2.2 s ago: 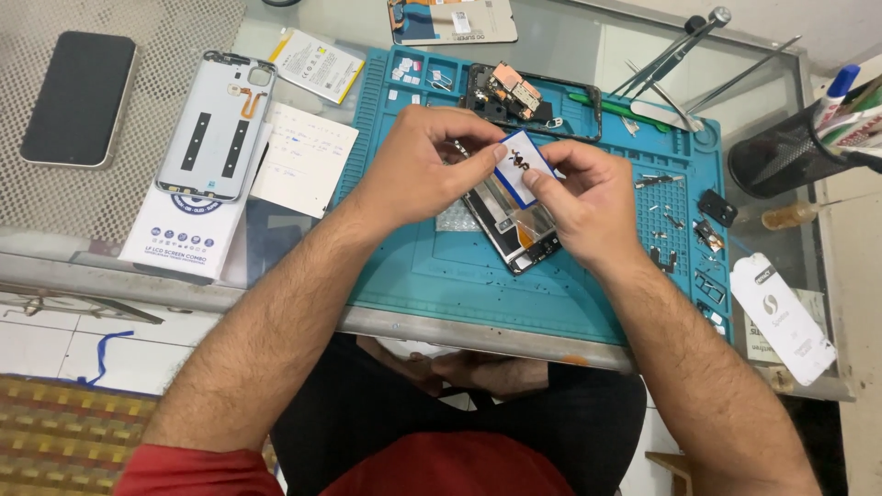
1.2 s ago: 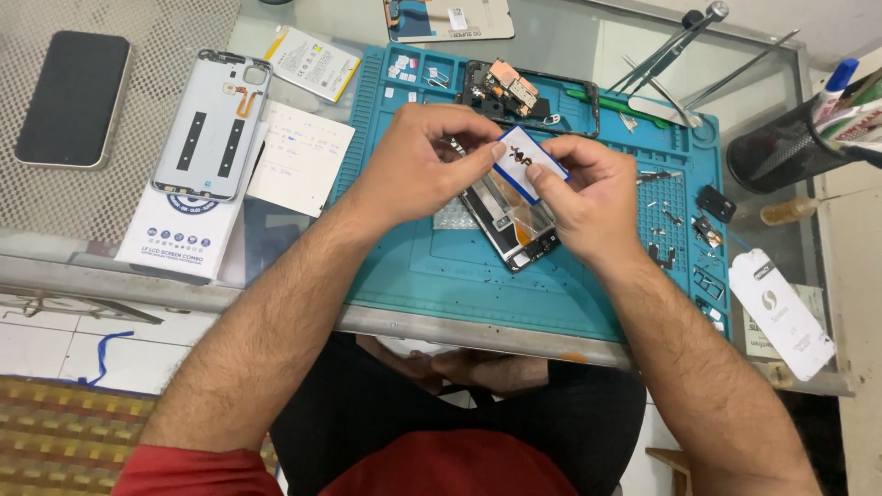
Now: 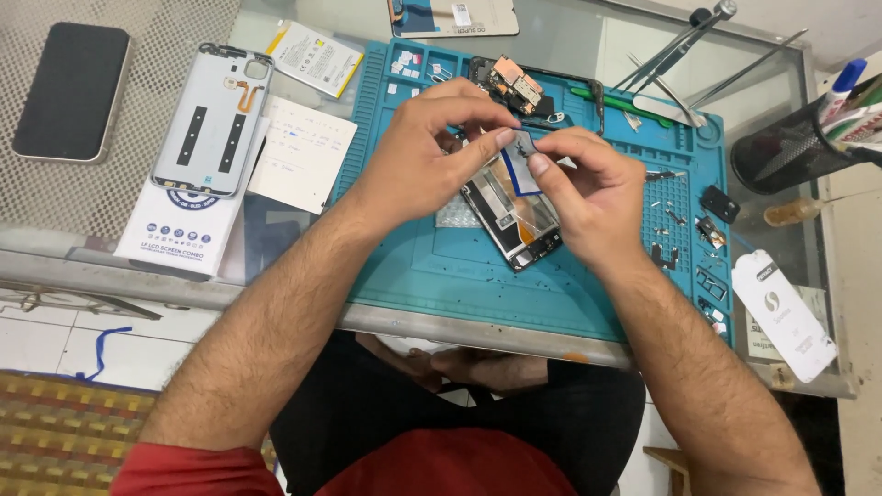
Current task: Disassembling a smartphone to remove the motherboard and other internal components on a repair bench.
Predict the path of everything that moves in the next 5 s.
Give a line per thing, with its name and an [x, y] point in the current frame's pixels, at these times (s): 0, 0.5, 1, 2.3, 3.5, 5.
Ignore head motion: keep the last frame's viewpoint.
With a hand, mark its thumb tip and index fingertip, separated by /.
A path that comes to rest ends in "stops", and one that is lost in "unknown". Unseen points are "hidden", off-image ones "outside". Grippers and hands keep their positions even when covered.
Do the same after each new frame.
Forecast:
small white and blue XPRO packet: [522, 163] [526, 136] [523, 166] [503, 171] [485, 198] [499, 186]
left hand: [511, 136]/[518, 128] [504, 145]/[517, 117] [507, 145]/[522, 128] [462, 152]/[464, 165] [445, 228]/[446, 190] [447, 229]/[455, 189]
right hand: [533, 159]/[534, 144] [517, 161]/[523, 132] [525, 153]/[540, 112] [513, 173]/[511, 156] [485, 225]/[484, 181] [500, 215]/[507, 159]

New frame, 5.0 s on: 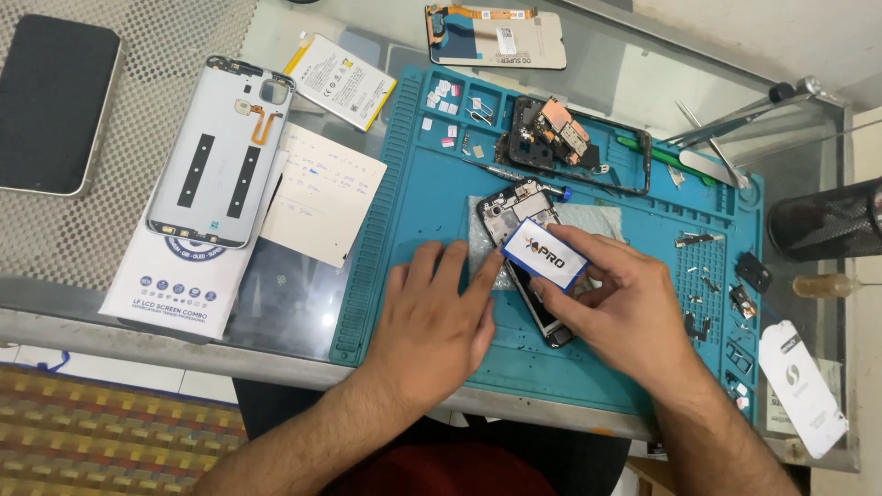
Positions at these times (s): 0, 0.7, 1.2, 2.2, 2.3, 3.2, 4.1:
small white and blue XPRO packet: [544, 256] [566, 242] [564, 240] [556, 240] [564, 235] [535, 268] [530, 288]
left hand: [485, 300]/[497, 255] [488, 306]/[495, 254] [489, 305]/[493, 257] [489, 304]/[495, 258] [489, 304]/[494, 259] [488, 289]/[485, 263] [497, 291]/[499, 286]
right hand: [544, 288]/[556, 227] [559, 267]/[570, 215] [561, 264]/[570, 214] [552, 268]/[562, 215] [560, 264]/[574, 210] [531, 290]/[535, 240] [541, 279]/[536, 249]

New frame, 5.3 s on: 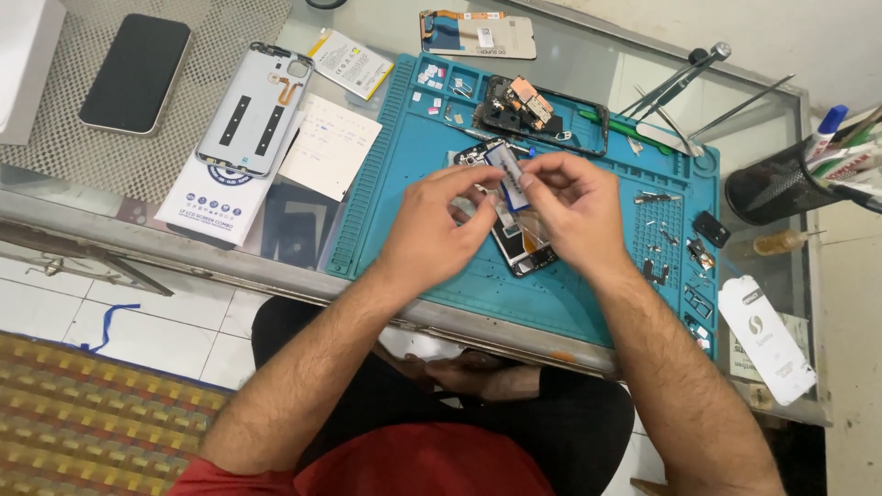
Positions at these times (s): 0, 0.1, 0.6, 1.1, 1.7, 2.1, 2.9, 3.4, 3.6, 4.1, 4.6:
small white and blue XPRO packet: [509, 176] [518, 166] [540, 172] [532, 171] [536, 162] [565, 170] [544, 172] [579, 204] [553, 213] [533, 218] [533, 217]
phone screen frame with orange flex cable: [507, 212] [507, 212] [509, 205] [501, 208] [482, 191] [472, 192] [479, 201] [505, 166] [528, 165] [517, 167] [515, 167]
left hand: [492, 197]/[504, 171] [470, 180]/[467, 160] [464, 170]/[443, 156] [461, 178]/[451, 148] [441, 175]/[444, 158] [455, 217]/[456, 163] [461, 221]/[457, 170] [484, 218]/[491, 162] [487, 221]/[511, 170] [484, 220]/[501, 172] [480, 221]/[495, 176]
right hand: [521, 178]/[521, 168] [539, 165]/[538, 157] [556, 177]/[544, 152] [551, 174]/[542, 149] [551, 164]/[553, 137] [564, 173]/[584, 189] [542, 177]/[555, 142] [606, 187]/[607, 206] [578, 209]/[579, 219] [554, 211]/[549, 221] [555, 215]/[550, 223]

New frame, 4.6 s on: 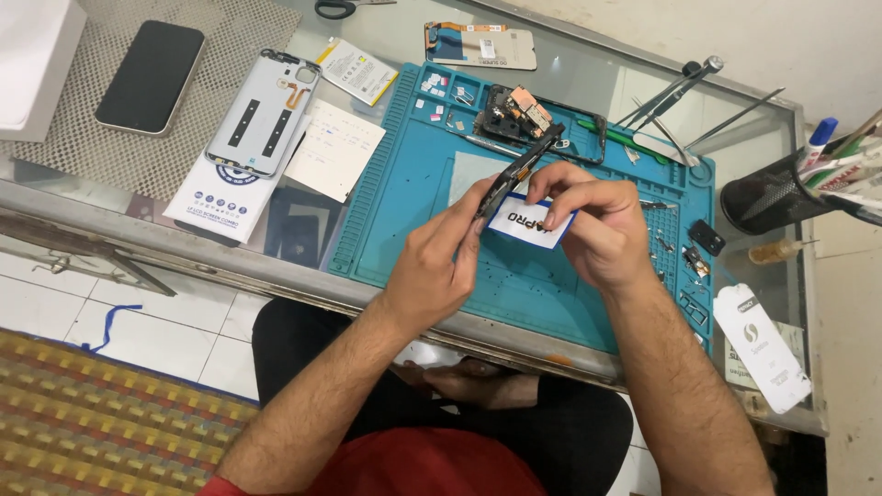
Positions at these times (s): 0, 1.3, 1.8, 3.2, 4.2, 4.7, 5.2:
small white and blue XPRO packet: [531, 222] [597, 218] [589, 223] hidden [587, 192] [539, 314] [527, 315]
phone screen frame with orange flex cable: [514, 174] [514, 166] [518, 167] [470, 183] [502, 207] stops
left hand: [478, 224]/[494, 180] [488, 217]/[498, 172] [497, 221]/[505, 174] [450, 203]/[441, 170] [467, 213]/[465, 183] [553, 309]/[531, 344] [529, 310]/[542, 308]
right hand: [552, 221]/[547, 227] [602, 184]/[592, 198] [593, 192]/[586, 200] [567, 173]/[597, 175] [544, 197]/[569, 195] [550, 283]/[542, 277] [554, 320]/[552, 320]

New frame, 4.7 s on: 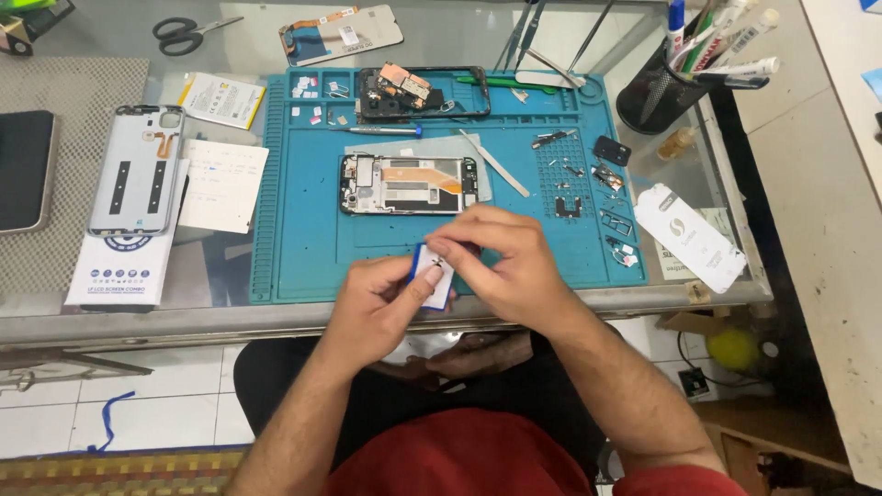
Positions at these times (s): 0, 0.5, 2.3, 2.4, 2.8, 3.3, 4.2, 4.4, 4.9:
small white and blue XPRO packet: [433, 276] [434, 279] [269, 215] [268, 223] [301, 228] [400, 232] [412, 232] [413, 232] [422, 248]
black-handled scissors: [192, 32] hidden hidden hidden [480, 248] [530, 268] [534, 272] [532, 279] [533, 267]
left hand: [445, 267]/[436, 306] [428, 275]/[439, 268] [252, 216]/[258, 204] [247, 218]/[252, 205] [282, 219]/[291, 210] [404, 221]/[411, 207] [421, 237]/[432, 223] [423, 237]/[433, 227] [435, 249]/[446, 247]
right hand: [433, 243]/[424, 240] [466, 275]/[464, 276] unknown

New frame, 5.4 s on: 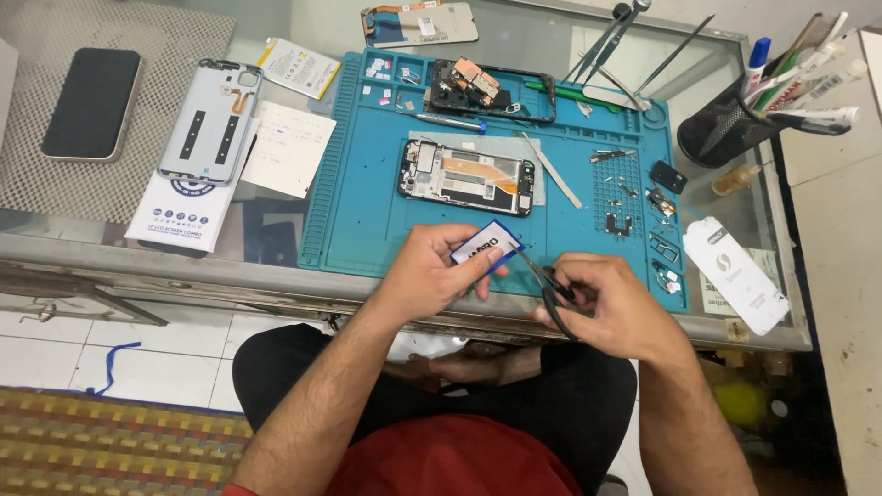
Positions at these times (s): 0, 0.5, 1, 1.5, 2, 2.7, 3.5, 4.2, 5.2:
small white and blue XPRO packet: [487, 248] [488, 253] [490, 270] [484, 269] [497, 251] [489, 247] [497, 251] [499, 250] [506, 244]
black-handled scissors: [544, 282] [547, 284] [544, 298] [574, 295] [737, 262] [728, 250] stops
left hand: [504, 252]/[507, 261] [498, 263]/[505, 261] [503, 283]/[506, 287] [497, 278]/[505, 277] [506, 255]/[513, 251] [510, 258]/[512, 252] [512, 260]/[516, 246] [515, 261]/[519, 243] [501, 255]/[510, 230]
right hand: [531, 315]/[566, 308] [544, 310]/[575, 322] [533, 319]/[571, 331] [560, 311]/[584, 327] [729, 272]/[753, 276] [520, 250]/[512, 238] [525, 243]/[528, 242] [527, 243]/[527, 246] [518, 234]/[518, 231]

